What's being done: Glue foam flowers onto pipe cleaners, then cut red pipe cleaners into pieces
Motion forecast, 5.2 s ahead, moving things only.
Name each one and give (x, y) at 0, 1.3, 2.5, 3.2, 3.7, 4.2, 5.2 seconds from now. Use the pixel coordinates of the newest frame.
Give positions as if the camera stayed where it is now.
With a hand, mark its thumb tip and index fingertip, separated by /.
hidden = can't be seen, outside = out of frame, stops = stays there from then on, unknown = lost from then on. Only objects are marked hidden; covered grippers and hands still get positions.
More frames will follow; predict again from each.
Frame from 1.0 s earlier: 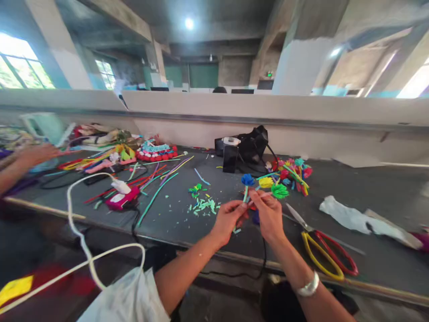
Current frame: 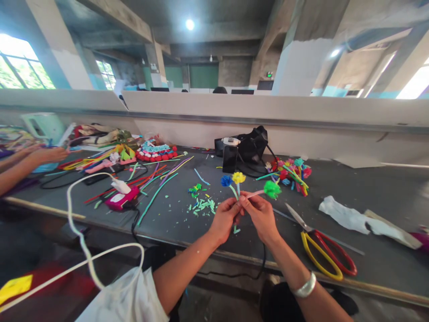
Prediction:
blue foam flower on green stem: (228, 182) (251, 181) (249, 180) (252, 180) (237, 178) (246, 178) (243, 175)
left hand: (245, 201)/(244, 209) (244, 201)/(245, 204) (243, 211)/(248, 214) (246, 206)/(249, 213) (244, 204)/(243, 210) (244, 207)/(243, 216) (246, 207)/(245, 212)
right hand: (241, 198)/(237, 195) (240, 198)/(239, 197) (243, 196)/(242, 198) (244, 195)/(244, 197) (242, 195)/(241, 204) unknown

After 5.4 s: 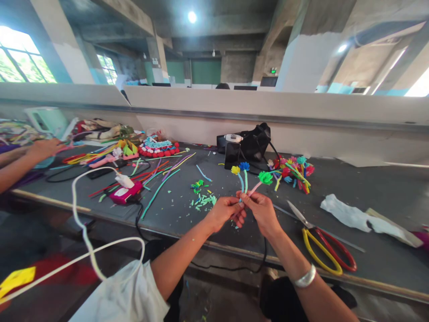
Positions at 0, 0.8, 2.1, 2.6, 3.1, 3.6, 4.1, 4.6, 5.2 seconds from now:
bunch of foam flowers on pipe cleaner stems: (245, 186) (256, 185) (254, 184) (252, 183) (250, 186) (253, 185) (245, 186) (252, 196) (259, 253)
blue foam flower on green stem: (245, 170) (260, 166) (263, 166) (252, 164) (254, 168) (258, 166) (247, 168) (255, 189) (273, 230)
left hand: (248, 204)/(245, 211) (247, 206)/(252, 211) (246, 200)/(247, 207) (247, 203)/(248, 209) (249, 207)/(250, 211) (248, 207)/(248, 212) (238, 205)/(237, 211) (235, 217)/(238, 225) (246, 272)/(252, 279)
right hand: (242, 193)/(235, 193) (249, 190)/(244, 190) (244, 191)/(240, 192) (245, 191)/(240, 190) (248, 190)/(240, 189) (248, 188)/(241, 187) (239, 200)/(236, 190) (241, 205)/(240, 206) (241, 267)/(243, 280)

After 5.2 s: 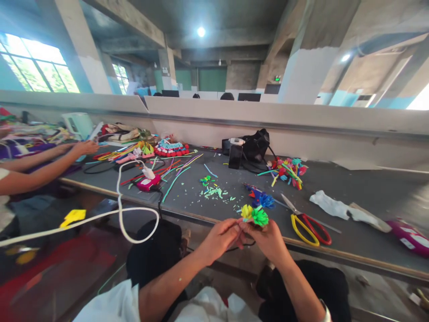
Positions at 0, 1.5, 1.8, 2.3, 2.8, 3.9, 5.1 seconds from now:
bunch of foam flowers on pipe cleaner stems: (252, 217) (243, 226) (214, 204) (202, 191) (209, 188) (240, 202) (246, 194)
blue foam flower on green stem: (262, 202) (258, 213) (217, 185) (202, 175) (215, 174) (252, 196) (257, 184)
left hand: (243, 228)/(247, 236) (235, 236)/(237, 241) (211, 216)/(215, 220) (203, 199)/(206, 200) (206, 196)/(211, 197) (233, 205)/(236, 213) (241, 195)/(243, 204)
right hand: (240, 225)/(241, 234) (239, 234)/(236, 237) (223, 247)/(216, 242) (207, 289)/(208, 298) (211, 264)/(209, 263) (243, 204)/(240, 203) (248, 191)/(249, 196)

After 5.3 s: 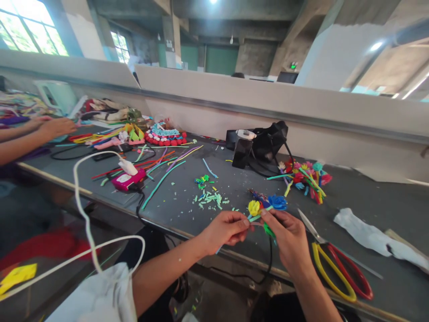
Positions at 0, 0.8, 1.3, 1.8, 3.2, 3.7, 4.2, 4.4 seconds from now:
bunch of foam flowers on pipe cleaner stems: (259, 216) (245, 204) (245, 204) (249, 208) (242, 205) stops
blue foam flower on green stem: (276, 204) (259, 196) (260, 193) (268, 204) (282, 207) (292, 215) (291, 216) (287, 214)
left hand: (253, 221)/(252, 231) (237, 207)/(239, 215) (239, 209)/(241, 218) stops
right hand: (261, 212)/(261, 219) (260, 212)/(252, 209) (269, 206)/(253, 209) (265, 210)/(257, 210) (275, 208)/(281, 223) (299, 206)/(317, 202) (285, 223)/(292, 238) (285, 223)/(290, 235)

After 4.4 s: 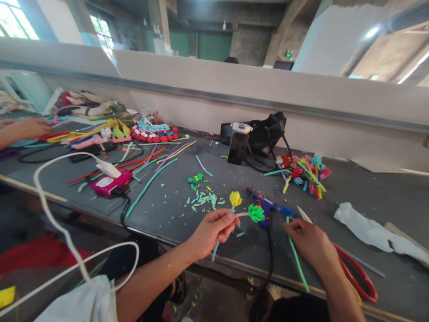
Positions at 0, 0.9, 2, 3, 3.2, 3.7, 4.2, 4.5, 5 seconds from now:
bunch of foam flowers on pipe cleaner stems: (240, 210) (243, 213) (239, 211) (249, 218) (247, 218) (276, 217) (305, 223) (291, 218) (293, 217)
blue foam flower on green stem: (286, 214) (293, 209) (249, 202) (261, 215) (258, 213) (299, 216) (318, 207) (281, 204) (281, 199)
short light blue pipe cleaner: (203, 167) (203, 167) (203, 167) (203, 167) (203, 167) (203, 167) (203, 167) (203, 167) (212, 172)
left hand: (236, 214)/(238, 226) (237, 216)/(239, 226) (241, 216)/(241, 221) (245, 228)/(244, 237) (246, 228)/(243, 241) (250, 241)/(249, 255) (216, 202)/(218, 210) (200, 176)/(204, 176) (209, 173)/(210, 175)
right hand: (285, 224)/(290, 236) (284, 213)/(287, 223) (238, 225)/(236, 230) (244, 226)/(246, 226) (240, 230)/(239, 225) (273, 217)/(266, 218) (303, 214)/(304, 225) (299, 211)/(304, 212) (314, 213)/(312, 211)

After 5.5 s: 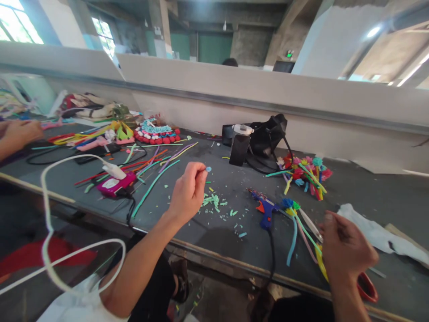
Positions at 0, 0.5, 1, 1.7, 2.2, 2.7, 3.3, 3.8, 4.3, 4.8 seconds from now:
short light blue pipe cleaner: (207, 171) (180, 213) (194, 206) (200, 215) (203, 220) (203, 220) (203, 220) stops
blue hot glue gun: (267, 208) (267, 208) (267, 208) (266, 207) (270, 200) (267, 197) (264, 200) (263, 201) (260, 205) (259, 206)
left hand: (206, 175)/(206, 173) (204, 186)/(207, 191) (224, 190)/(222, 195) (219, 197)/(218, 202) (222, 201)/(221, 207) (221, 201)/(219, 207) (220, 202)/(219, 208) (221, 202)/(219, 208) stops
right hand: (331, 215)/(332, 212) (242, 223)/(238, 220) (234, 208)/(231, 213) (262, 209)/(274, 222) (267, 202)/(264, 207) (268, 201)/(264, 201) (267, 210)/(264, 208) (266, 210)/(264, 211) (265, 209)/(263, 221) (294, 228)/(300, 225)

